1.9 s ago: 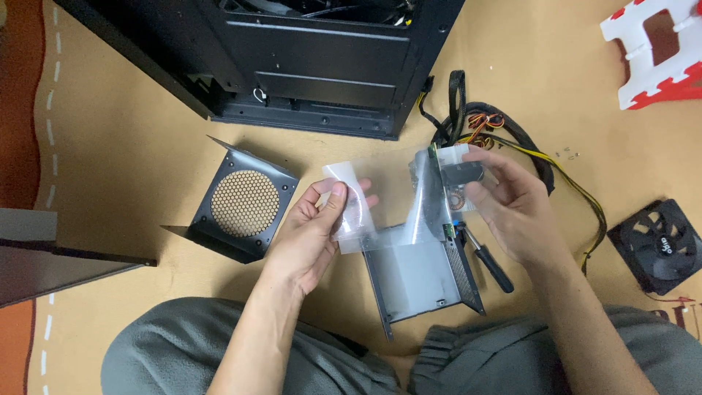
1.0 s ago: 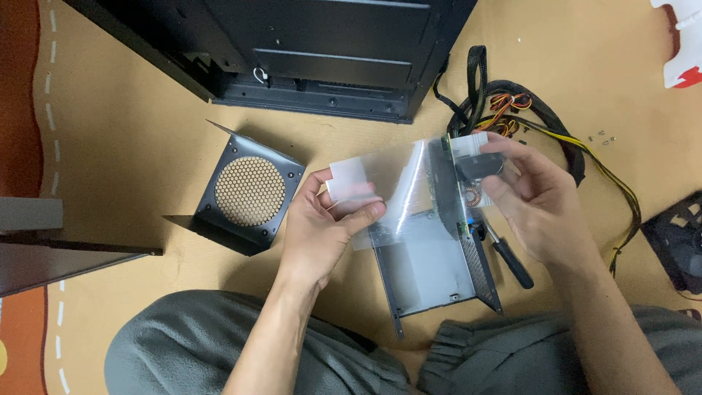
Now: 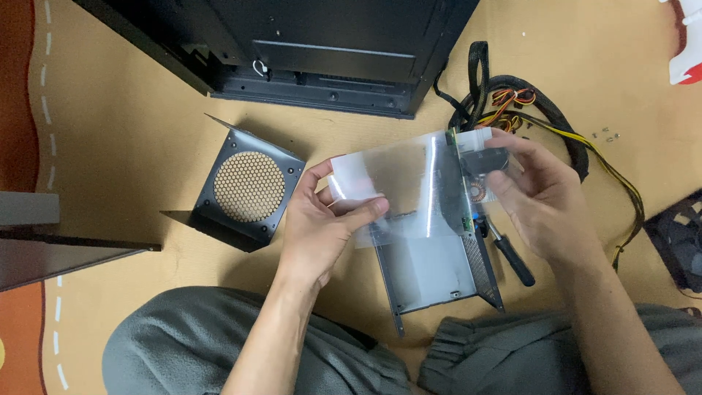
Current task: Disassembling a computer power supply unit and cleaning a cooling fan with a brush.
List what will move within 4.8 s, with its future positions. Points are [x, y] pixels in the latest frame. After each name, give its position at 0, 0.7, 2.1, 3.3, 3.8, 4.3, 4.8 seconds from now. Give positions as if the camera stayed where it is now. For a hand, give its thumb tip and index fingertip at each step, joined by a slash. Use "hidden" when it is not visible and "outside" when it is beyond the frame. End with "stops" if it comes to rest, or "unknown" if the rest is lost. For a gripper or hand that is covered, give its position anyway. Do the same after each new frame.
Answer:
clear plastic insulating sheet: [392, 191] [451, 143] [403, 179] [361, 203] [344, 200] [343, 214] [333, 209]
power supply circuit board with cables: [466, 178] [493, 159] [490, 177] [406, 195] [392, 191] [392, 193] [378, 195]
left hand: [382, 206]/[342, 164] [507, 228]/[527, 205] [482, 210]/[456, 150] [329, 216]/[319, 188] [362, 228]/[351, 224] [393, 271]/[370, 236] [400, 266]/[357, 237]
right hand: [491, 181]/[490, 148] [534, 170]/[532, 138] [511, 176]/[515, 137] [400, 192]/[401, 150] [387, 181]/[374, 141] [398, 184]/[365, 154] [374, 186]/[359, 164]

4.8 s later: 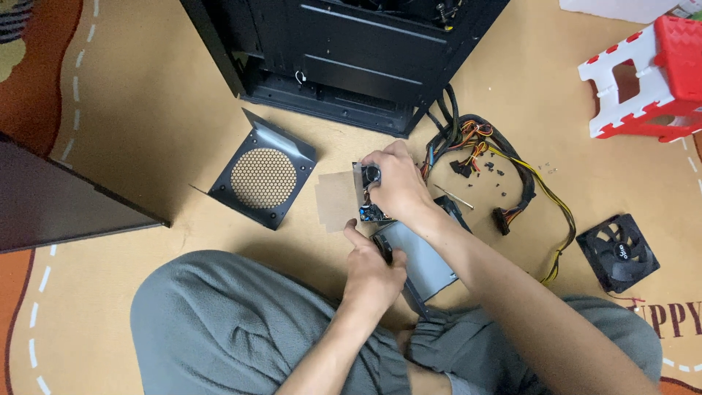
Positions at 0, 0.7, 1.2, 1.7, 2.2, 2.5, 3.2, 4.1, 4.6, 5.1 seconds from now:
clear plastic insulating sheet: [339, 201] [342, 195] [364, 188] [382, 185] [372, 188] [356, 195] [350, 197] [343, 202] [352, 204] [352, 208]
power supply circuit board with cables: [378, 192] [396, 189] [407, 183] [412, 178] [405, 184] [398, 185] [392, 184] [393, 186] [387, 186] [386, 187]
left hand: [394, 252]/[357, 227] [335, 204]/[330, 196] [350, 157]/[373, 160] [430, 220]/[384, 151] [386, 192]/[377, 176] [371, 180]/[370, 175] [360, 188]/[366, 183] [329, 197]/[334, 181] [358, 193]/[364, 188] [366, 183]/[367, 184]
right hand: [376, 184]/[364, 166] [393, 183]/[377, 156] [411, 180]/[398, 155] [411, 181]/[407, 148] [411, 186]/[402, 159] [404, 188]/[394, 161] [402, 188]/[390, 169] [403, 187]/[388, 162] [393, 182]/[380, 159] [391, 187]/[377, 156]

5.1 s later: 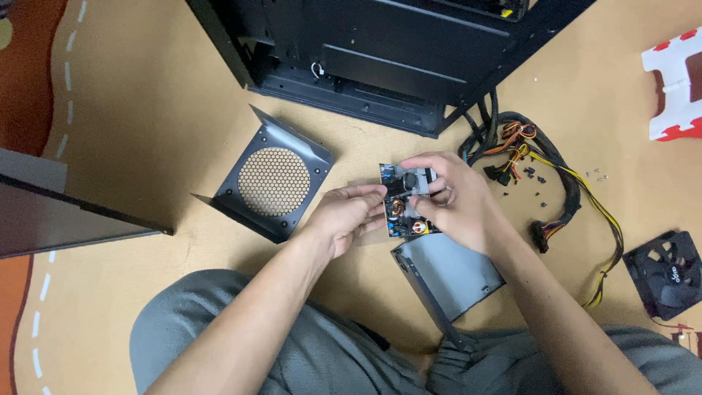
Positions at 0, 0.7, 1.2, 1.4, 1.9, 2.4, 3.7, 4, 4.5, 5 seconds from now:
clear plastic insulating sheet: [371, 217] [371, 213] [367, 217] [367, 215] [370, 216] [360, 212] [359, 215] [344, 208] stops
power supply circuit board with cables: [410, 199] [416, 198] [416, 200] [417, 200] [420, 199] [417, 195] [411, 197] [414, 230] [398, 212] [401, 183]
metal power supply base tray: [450, 274] [450, 274] [450, 274] [450, 270] [442, 271] [422, 270] [426, 270] [423, 276] stops
left hand: [388, 191]/[388, 189] [399, 171]/[391, 187] [414, 179]/[386, 189] [415, 179]/[393, 188] [413, 182]/[393, 190] [404, 178]/[390, 184] [375, 159]/[376, 171] [260, 254]/[262, 217] unknown
right hand: [418, 202]/[403, 165] [429, 223]/[428, 195] [487, 239]/[494, 214] [495, 248]/[494, 232] [488, 253]/[488, 264] [473, 262]/[474, 268] [459, 260]/[505, 289] [578, 286]/[565, 279] [410, 239]/[404, 228] [377, 146]/[353, 147]

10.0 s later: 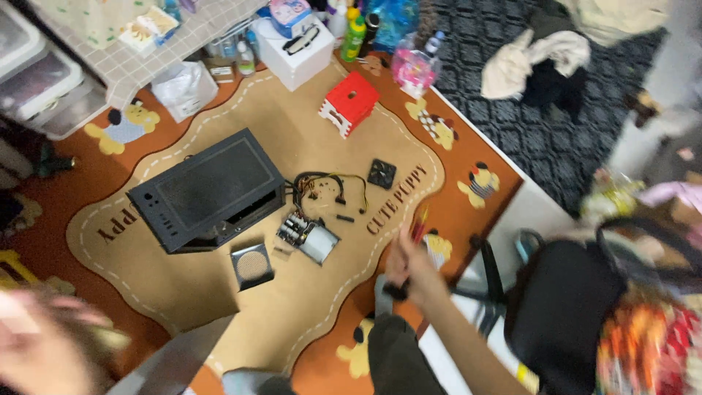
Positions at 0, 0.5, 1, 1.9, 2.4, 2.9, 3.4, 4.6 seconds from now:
black cooling fan: [382, 172] [382, 172] [382, 172] [382, 172] [386, 173] [335, 212] [284, 300] [276, 326]
wooden paintbrush with green-tipped handle: hidden hidden hidden [357, 225] [391, 187] [353, 229] [301, 262] [285, 298]
red-handled brush with black bristles: [408, 258] [408, 229] [408, 215] [376, 230] [376, 230] [376, 230] [376, 230] hidden
right hand: [404, 230]/[401, 262] [472, 323]/[477, 326] [412, 228]/[416, 234] [353, 215]/[348, 226] [390, 189]/[392, 185] [359, 226]/[349, 224] [295, 263]/[291, 266] [282, 308]/[278, 308]

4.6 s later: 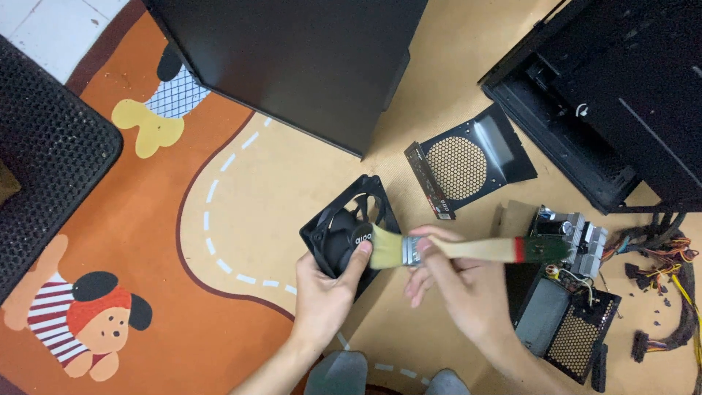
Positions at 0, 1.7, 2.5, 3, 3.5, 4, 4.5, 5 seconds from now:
black cooling fan: [351, 233] [393, 232] [390, 230] [248, 295] outside outside outside outside
wooden paintbrush with green-tipped handle: [466, 249] [528, 255] [493, 255] [404, 257] outside outside outside outside
left hand: [369, 245]/[363, 256] [415, 248]/[410, 242] [403, 240]/[397, 251] [251, 304]/[246, 280] outside outside outside outside
right hand: [421, 243]/[408, 232] [476, 244]/[474, 219] [450, 247]/[446, 244] [345, 255]/[333, 237] outside outside outside outside

